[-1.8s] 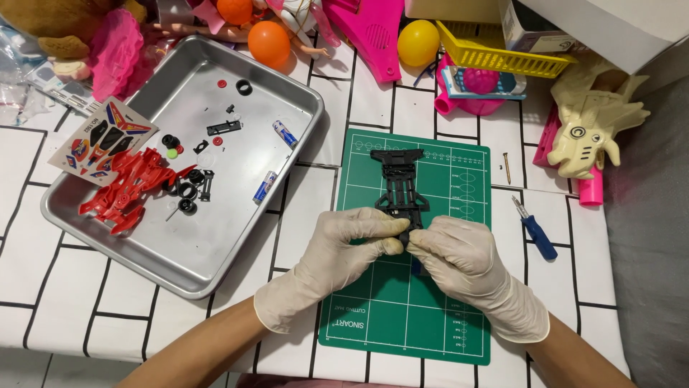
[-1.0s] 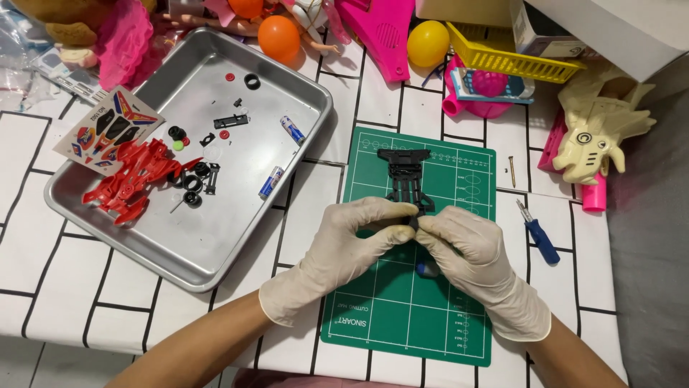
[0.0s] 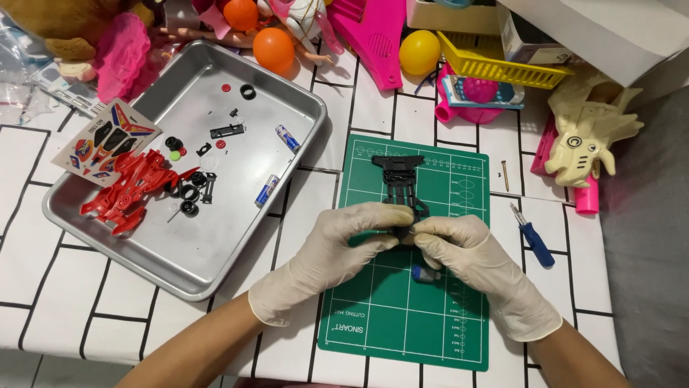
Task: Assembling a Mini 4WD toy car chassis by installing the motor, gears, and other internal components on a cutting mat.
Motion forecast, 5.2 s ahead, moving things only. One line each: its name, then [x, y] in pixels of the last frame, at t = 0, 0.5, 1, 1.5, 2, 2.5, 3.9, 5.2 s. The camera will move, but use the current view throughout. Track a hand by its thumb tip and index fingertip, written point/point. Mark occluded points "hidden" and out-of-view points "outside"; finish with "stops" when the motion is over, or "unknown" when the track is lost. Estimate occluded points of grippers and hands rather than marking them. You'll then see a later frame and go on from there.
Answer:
black wheel with tire on axle: [405, 232] [405, 240] [404, 243] [406, 241] [405, 226] [446, 192] [460, 181] [464, 181]
left hand: [404, 240]/[412, 215] [406, 253]/[411, 228] [406, 255]/[407, 229] [412, 252]/[414, 229] [402, 239]/[402, 209] [388, 220]/[389, 196] [384, 225]/[388, 204] [167, 221]/[172, 204]
right hand: [419, 237]/[406, 245] [421, 241]/[401, 233] [418, 244]/[400, 246] [416, 239]/[401, 243] [422, 225]/[417, 222] [455, 186]/[462, 180] [464, 174]/[472, 162] [501, 174]/[509, 152]

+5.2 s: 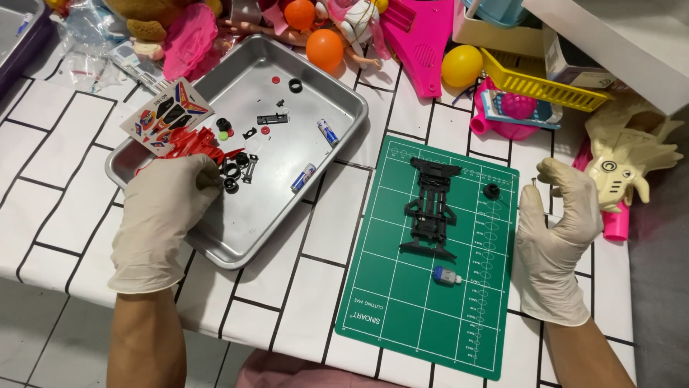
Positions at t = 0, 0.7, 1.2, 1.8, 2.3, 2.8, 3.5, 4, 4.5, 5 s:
thin metal axle: hidden hidden hidden [450, 207] [452, 210] [469, 198] [447, 204] [442, 208] [441, 213] [443, 223]
black plastic wheel hub: [230, 186] [230, 186] [230, 186] [232, 182] [233, 179] [422, 202] [443, 199] [440, 206] [441, 208] [443, 219]
left hand: [210, 193]/[215, 179] [285, 175]/[287, 171] [410, 214]/[402, 218] [319, 184]/[322, 172] [234, 197]/[225, 176] [433, 215]/[429, 195] [445, 202]/[445, 181] [446, 211]/[445, 190] [444, 213]/[446, 191] [451, 221]/[457, 204]
right hand: [534, 184]/[545, 163] [517, 190]/[530, 173] [445, 235]/[456, 213] [468, 216]/[460, 214] [465, 216]/[463, 212] [487, 204]/[477, 199] [464, 205]/[456, 202] [458, 206]/[452, 207] [458, 212]/[447, 209] [458, 226]/[445, 224]

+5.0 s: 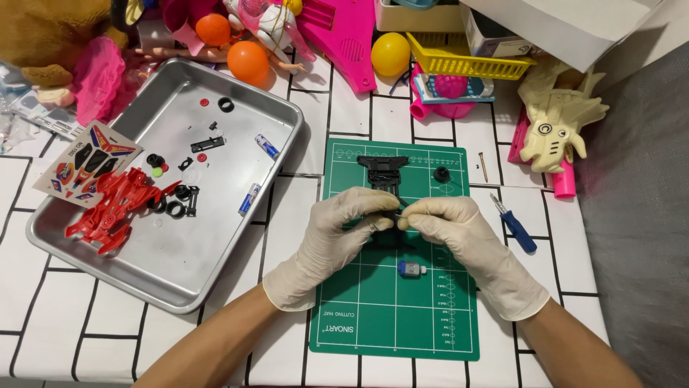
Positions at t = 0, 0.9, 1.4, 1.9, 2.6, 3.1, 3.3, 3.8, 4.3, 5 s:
left hand: [395, 218]/[397, 201] [393, 219]/[394, 201] [396, 221]/[394, 202] [396, 221]/[396, 202] [398, 226]/[396, 208] [395, 225]/[397, 208] [396, 224]/[397, 207] [399, 224]/[402, 210] [397, 229]/[396, 211] [401, 229]/[404, 213]

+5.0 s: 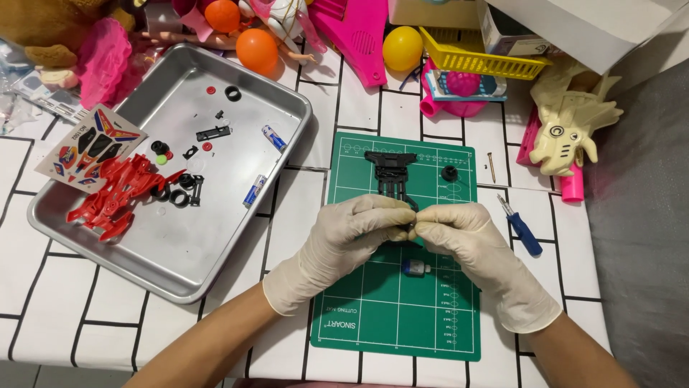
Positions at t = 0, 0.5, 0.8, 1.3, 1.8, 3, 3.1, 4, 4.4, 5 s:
black plastic wheel hub: [407, 227] [404, 226] [402, 221] [406, 228] [404, 222] [415, 207] [418, 202] [416, 205] [427, 188] [415, 205]
black rubber tire: [179, 198] [179, 198] [179, 198] [179, 198] [179, 198] [179, 198] [179, 198] [189, 168] [402, 181] [402, 199]
left hand: [412, 228]/[416, 211] [408, 227]/[413, 210] [401, 227]/[404, 212] [410, 235]/[416, 215] [395, 225]/[404, 208] [366, 199]/[373, 167] [318, 189]/[320, 160] [190, 197]/[193, 171] [406, 185]/[412, 157] [403, 203]/[405, 177]
right hand: [416, 227]/[402, 221] [416, 227]/[404, 222] [420, 225]/[399, 218] [409, 224]/[396, 221] [411, 222]/[403, 224] [415, 212]/[409, 215] [416, 210]/[409, 210] [418, 210]/[408, 214] [426, 196]/[422, 195] [424, 206]/[418, 209]

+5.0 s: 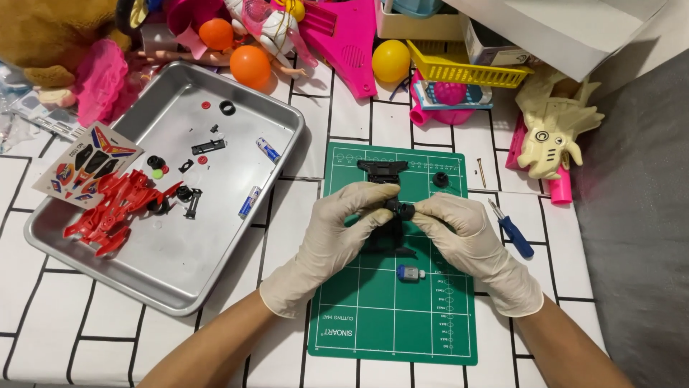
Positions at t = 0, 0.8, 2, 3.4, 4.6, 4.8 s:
black plastic wheel hub: [406, 211] [404, 219] [402, 226] stops
black rubber tire: [392, 206] [398, 219] [399, 226] stops
left hand: [394, 210]/[394, 185] [402, 225]/[401, 200] [403, 237]/[400, 209] [407, 236]/[409, 211] [405, 238]/[407, 214] [406, 244]/[405, 212]
right hand: [414, 212]/[408, 216] [411, 217]/[407, 224] [411, 223]/[403, 233] [411, 225]/[403, 234] stops

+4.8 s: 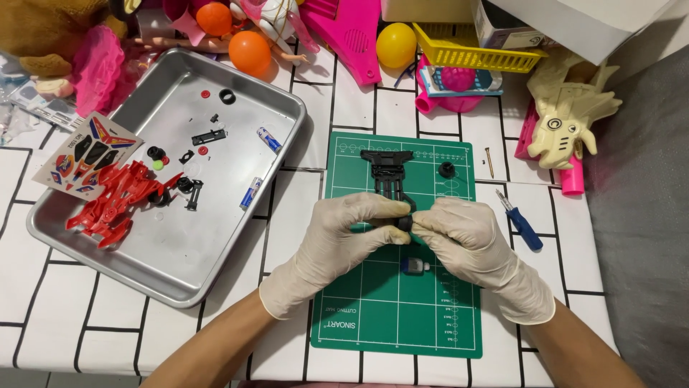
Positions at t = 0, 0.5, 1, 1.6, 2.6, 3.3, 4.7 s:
left hand: [410, 237]/[410, 204] [410, 236]/[410, 207] [407, 238]/[406, 209] [407, 236]/[408, 207] [413, 242]/[412, 207] [406, 234]/[406, 213] [405, 233]/[408, 224]

